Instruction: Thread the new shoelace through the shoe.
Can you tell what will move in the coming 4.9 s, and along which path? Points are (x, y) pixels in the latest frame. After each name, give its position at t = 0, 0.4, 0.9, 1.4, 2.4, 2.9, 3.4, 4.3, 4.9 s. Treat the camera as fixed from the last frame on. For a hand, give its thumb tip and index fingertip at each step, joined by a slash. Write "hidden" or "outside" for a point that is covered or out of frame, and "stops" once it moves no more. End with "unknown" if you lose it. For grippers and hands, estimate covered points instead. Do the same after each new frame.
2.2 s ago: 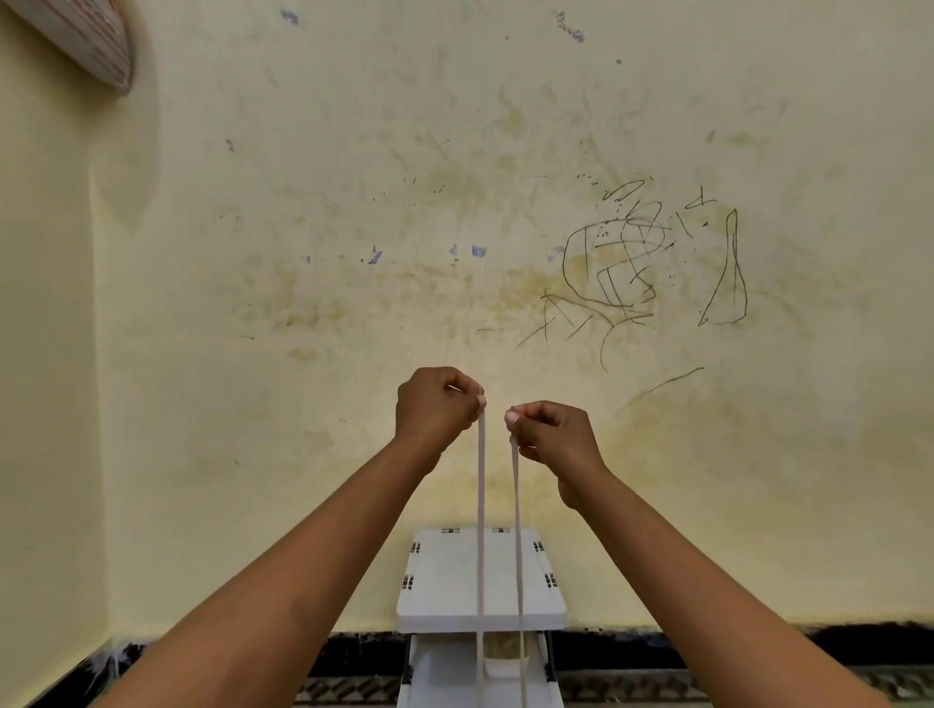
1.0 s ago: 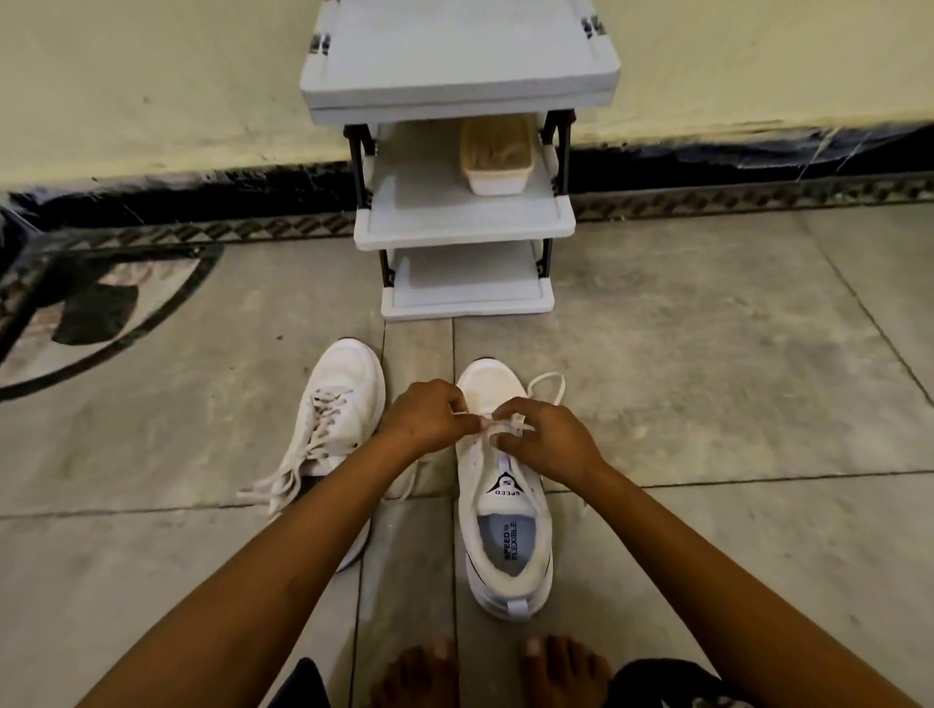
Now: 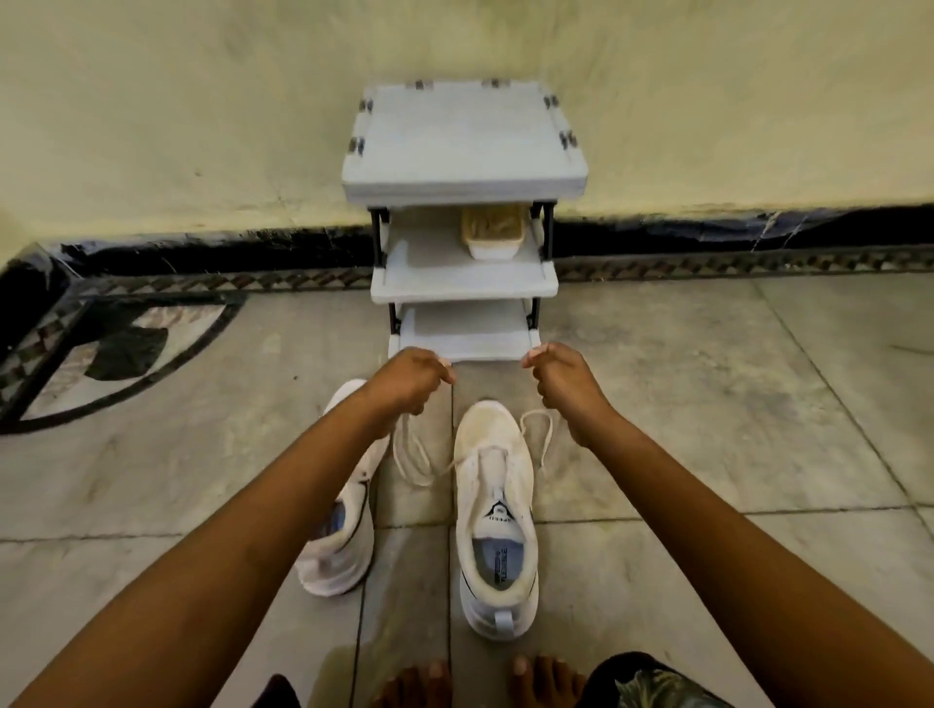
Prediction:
white shoelace: (474, 448) (484, 463) (503, 447) (505, 447) outside outside outside (421, 493) (436, 470)
left hand: (442, 368)/(455, 383) (477, 390)/(465, 399) (485, 477)/(476, 459) (474, 474)/(459, 468) unknown
right hand: (533, 357)/(520, 365) (553, 294)/(558, 306) (516, 443)/(510, 434) (540, 436)/(549, 435) unknown

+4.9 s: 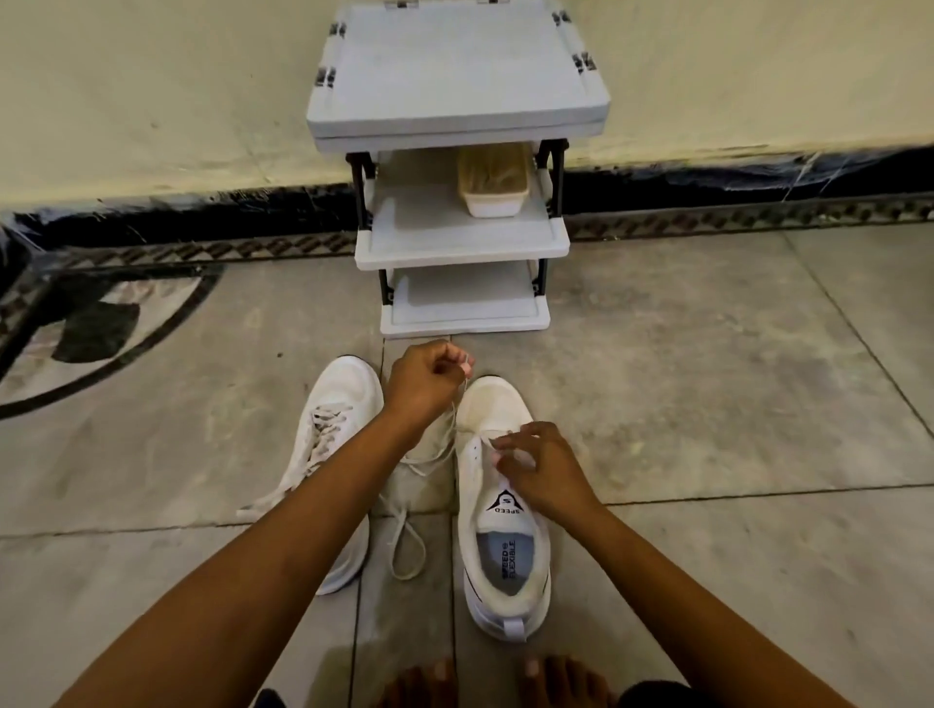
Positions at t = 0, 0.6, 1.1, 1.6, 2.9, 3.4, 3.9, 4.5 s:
white shoelace: (435, 460) (411, 459) (415, 458) (500, 435) hidden (527, 434) (528, 433) (473, 438)
left hand: (463, 369)/(472, 366) (502, 439)/(505, 440) (507, 441)/(516, 438) (497, 463)/(483, 437) (475, 453)/(476, 458) (477, 456)/(477, 461) (483, 449)/(472, 463) (407, 500)/(403, 500)
right hand: (499, 456)/(497, 437) (513, 466)/(517, 437) (508, 464)/(514, 436) (530, 431)/(531, 444) unknown

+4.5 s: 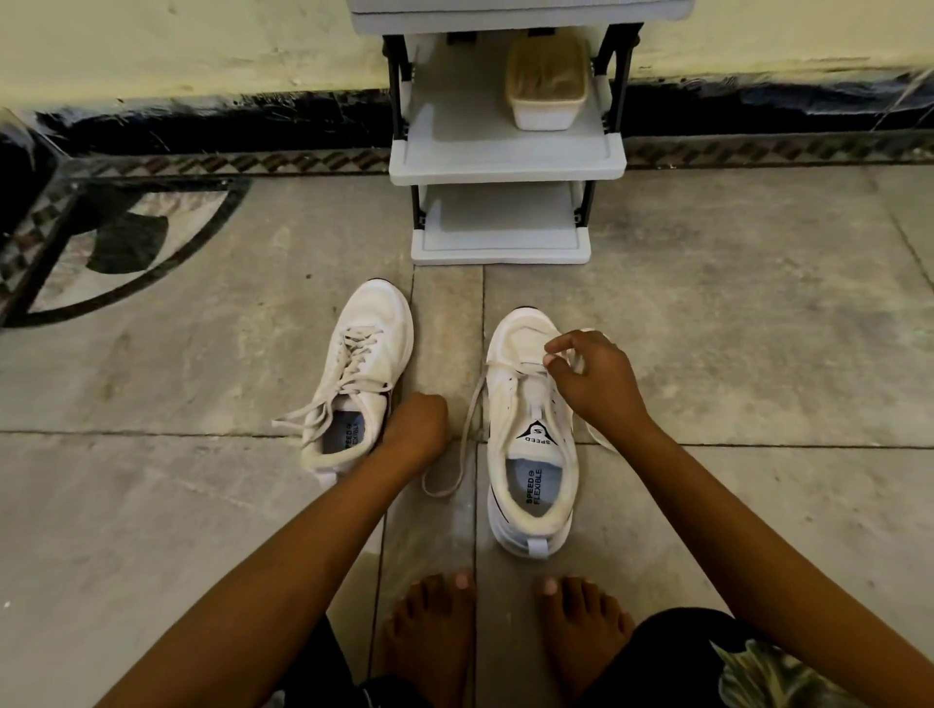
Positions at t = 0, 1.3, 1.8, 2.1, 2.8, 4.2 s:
white shoelace: (504, 369) (571, 359) (551, 338) (574, 329) (557, 356) (591, 375)
left hand: (434, 426)/(429, 425) (527, 312)/(524, 310) (517, 312)/(513, 311) (488, 311)/(486, 310) (534, 350)/(524, 354) (496, 373)/(507, 376)
right hand: (549, 352)/(549, 346) (580, 352)/(572, 364) (517, 388)/(515, 357) (567, 331)/(568, 338) (536, 360)/(530, 353) (512, 370)/(511, 372)

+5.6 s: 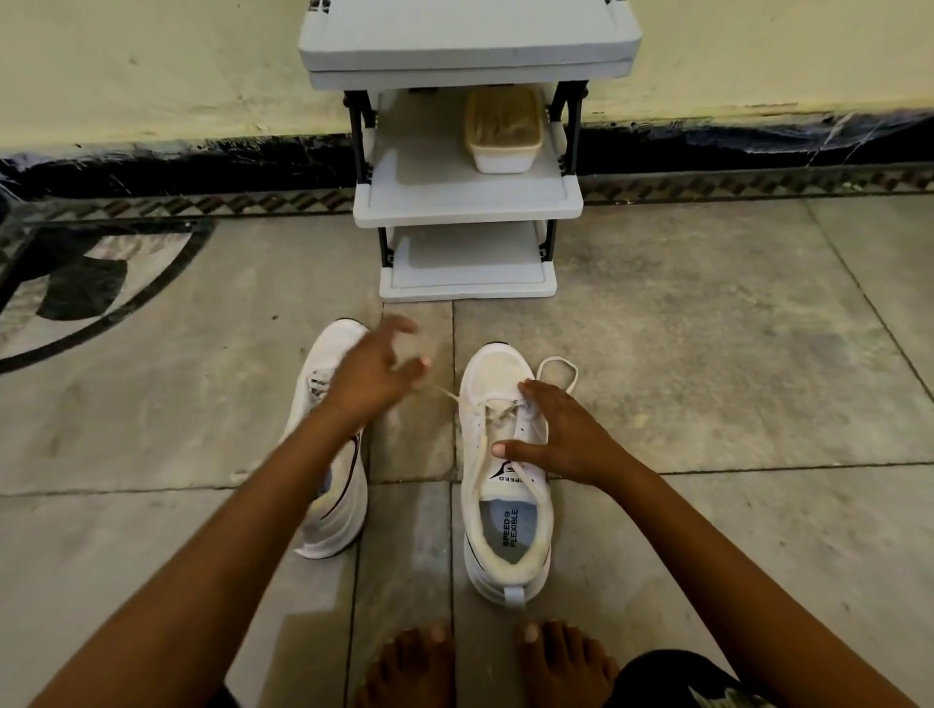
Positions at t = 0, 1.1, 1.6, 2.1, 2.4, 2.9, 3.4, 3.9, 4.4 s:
white shoelace: (489, 404) (495, 408) (506, 406) (538, 413) (537, 414) (535, 414) (536, 413) (576, 406) (529, 409)
left hand: (428, 351)/(418, 335) (465, 399)/(459, 404) (450, 400)/(481, 369) (512, 415)/(519, 417) (517, 416)/(517, 423) (519, 412)/(518, 422) (525, 439)/(538, 425) (477, 439)/(470, 433) (478, 435)/(469, 429)
right hand: (492, 446)/(518, 376) (488, 446)/(517, 380) (492, 452)/(526, 421) (549, 425)/(535, 433) (545, 431)/(533, 433) (529, 436)/(524, 421) (534, 423)/(530, 428) (804, 246)/(813, 247) (527, 412)/(535, 405)

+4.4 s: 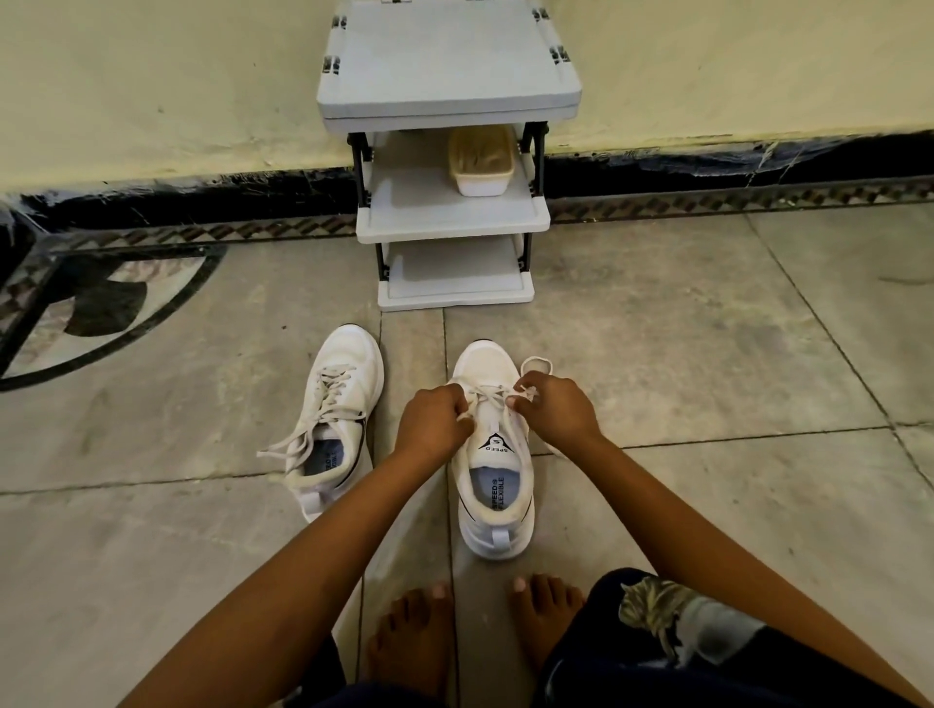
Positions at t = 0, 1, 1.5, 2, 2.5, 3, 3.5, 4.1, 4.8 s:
white shoelace: (511, 391) (538, 395) (511, 391) (515, 393) (541, 416) (550, 427) (546, 425) (544, 410) (540, 396)
left hand: (468, 413)/(460, 409) (468, 411)/(459, 409) (467, 412)/(458, 411) (466, 412)/(458, 410) (463, 413)/(455, 411) (487, 418)/(466, 414) (469, 410)/(468, 408) stops
right hand: (509, 393)/(516, 389) (539, 379)/(543, 397) (520, 394)/(518, 386) (521, 397)/(519, 392) (552, 446)/(553, 454) (585, 405)/(582, 398) (585, 356)/(578, 353) (510, 360)/(503, 352) (485, 401)/(484, 408)

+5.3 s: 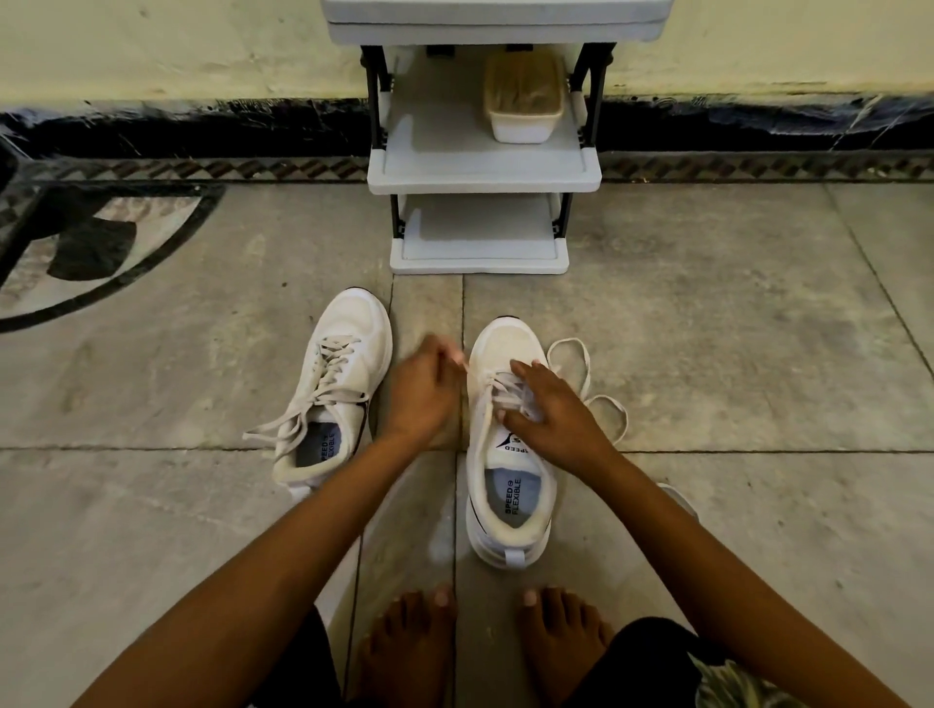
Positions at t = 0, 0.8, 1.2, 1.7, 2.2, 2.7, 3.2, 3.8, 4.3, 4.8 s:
white shoelace: (511, 387) (465, 362) (499, 387) (499, 388) (534, 403) (542, 408) (544, 404) (546, 400) (583, 416) (584, 384)
left hand: (452, 350)/(459, 356) (450, 360)/(472, 398) (481, 384)/(481, 361) (449, 374)/(441, 377) (513, 385)/(518, 387) (525, 398)/(517, 399) (526, 395)/(529, 390) (496, 418)/(477, 389) (493, 419)/(477, 408) (485, 419)/(474, 412)
right hand: (497, 412)/(509, 361) (489, 425)/(511, 364) (493, 432)/(518, 360) (493, 431)/(524, 361) (555, 415)/(550, 437) (551, 411)/(537, 419) (544, 406)/(535, 414) (567, 398)/(568, 398) (562, 330)/(565, 348) (708, 251)/(712, 264)

